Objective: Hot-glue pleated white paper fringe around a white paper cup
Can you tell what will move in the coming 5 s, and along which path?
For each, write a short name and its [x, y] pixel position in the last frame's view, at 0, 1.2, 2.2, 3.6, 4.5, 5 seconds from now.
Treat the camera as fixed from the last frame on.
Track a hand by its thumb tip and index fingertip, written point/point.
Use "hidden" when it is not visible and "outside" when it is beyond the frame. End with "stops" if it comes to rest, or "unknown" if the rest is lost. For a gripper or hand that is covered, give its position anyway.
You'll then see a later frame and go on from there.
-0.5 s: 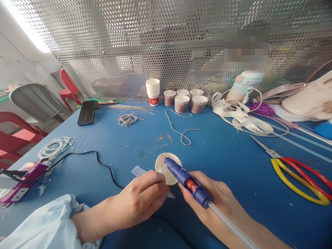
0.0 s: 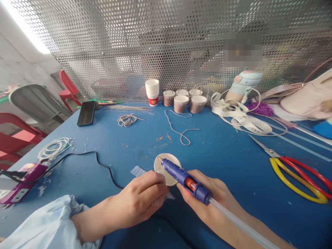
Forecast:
blue hot glue gun: [185, 180] [216, 173] [222, 144] stops
pleated white paper fringe strip: [148, 180] [148, 181] [146, 162] [151, 164] stops
left hand: [160, 194]/[170, 193] [158, 192]/[168, 194] [154, 155]/[152, 156] [159, 157]/[155, 161] [155, 158]/[152, 161] [156, 161]/[153, 161]
right hand: [185, 185]/[186, 191] [198, 176]/[203, 184] [223, 179]/[223, 181] [165, 153]/[164, 158] [162, 159]/[163, 158] [162, 155]/[162, 162]

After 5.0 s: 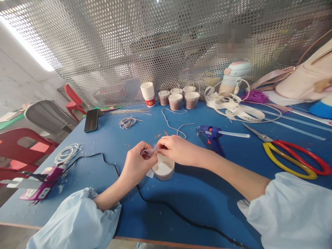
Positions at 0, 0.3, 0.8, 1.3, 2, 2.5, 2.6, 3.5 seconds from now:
left hand: [154, 154]/[152, 155] [153, 155]/[151, 155] [153, 155]/[152, 154] [154, 155]/[152, 154] [154, 154]/[152, 160] [162, 144]/[157, 149] stops
right hand: [159, 149]/[159, 156] [162, 153]/[157, 152] [161, 150]/[160, 157] [161, 151]/[162, 157] [165, 156]/[163, 157] [192, 157]/[189, 155] [206, 159]/[206, 163] [208, 148]/[203, 149]

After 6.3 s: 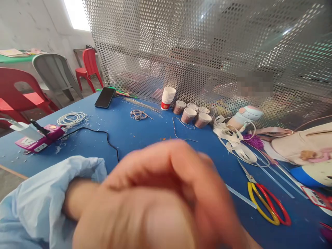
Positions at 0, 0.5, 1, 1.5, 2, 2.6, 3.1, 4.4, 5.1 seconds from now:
blue hot glue gun: hidden [199, 164] [206, 173] [196, 174] [190, 174] [177, 178] stops

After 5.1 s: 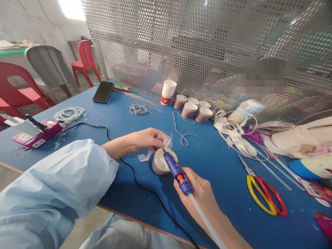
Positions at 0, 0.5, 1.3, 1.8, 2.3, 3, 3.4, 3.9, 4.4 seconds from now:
blue hot glue gun: [177, 173] [175, 175] [176, 174] [180, 178] [206, 150] stops
left hand: [164, 148]/[166, 147] [164, 149]/[165, 148] [165, 149]/[165, 148] [166, 150]/[166, 149] [160, 149]/[161, 147] [162, 153]/[156, 150] [161, 147]/[154, 150] [161, 148]/[154, 152] [158, 149]/[154, 152]
right hand: [182, 179]/[178, 177] [180, 181]/[175, 179] [182, 179]/[178, 181] [182, 183]/[180, 184] [200, 154]/[199, 159] [218, 185]/[220, 192] [178, 166]/[174, 158] [171, 165]/[170, 171] [176, 148]/[174, 145]

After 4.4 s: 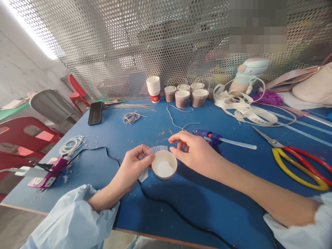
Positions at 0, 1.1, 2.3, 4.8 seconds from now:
left hand: [154, 155]/[151, 160] [154, 156]/[152, 160] [153, 157]/[152, 160] [111, 105]/[105, 100]
right hand: [172, 148]/[170, 145] [167, 158]/[163, 157] [160, 153]/[161, 158] [182, 166]/[186, 179]

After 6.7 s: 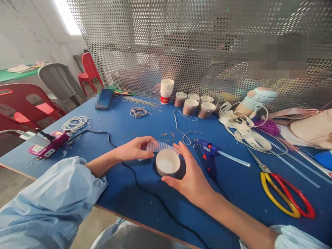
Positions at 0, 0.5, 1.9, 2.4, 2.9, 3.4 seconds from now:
blue hot glue gun: [207, 149] [207, 149] [199, 177] [176, 174] stops
left hand: [156, 155]/[156, 149] [160, 151]/[154, 153] [176, 147]/[171, 151] [176, 144]/[169, 149] [176, 139]/[170, 146] [177, 139]/[172, 146]
right hand: [163, 175]/[178, 142] [217, 170]/[227, 175] [194, 184]/[192, 180] [182, 181]/[177, 178] [187, 180]/[180, 183] [185, 177]/[179, 180]

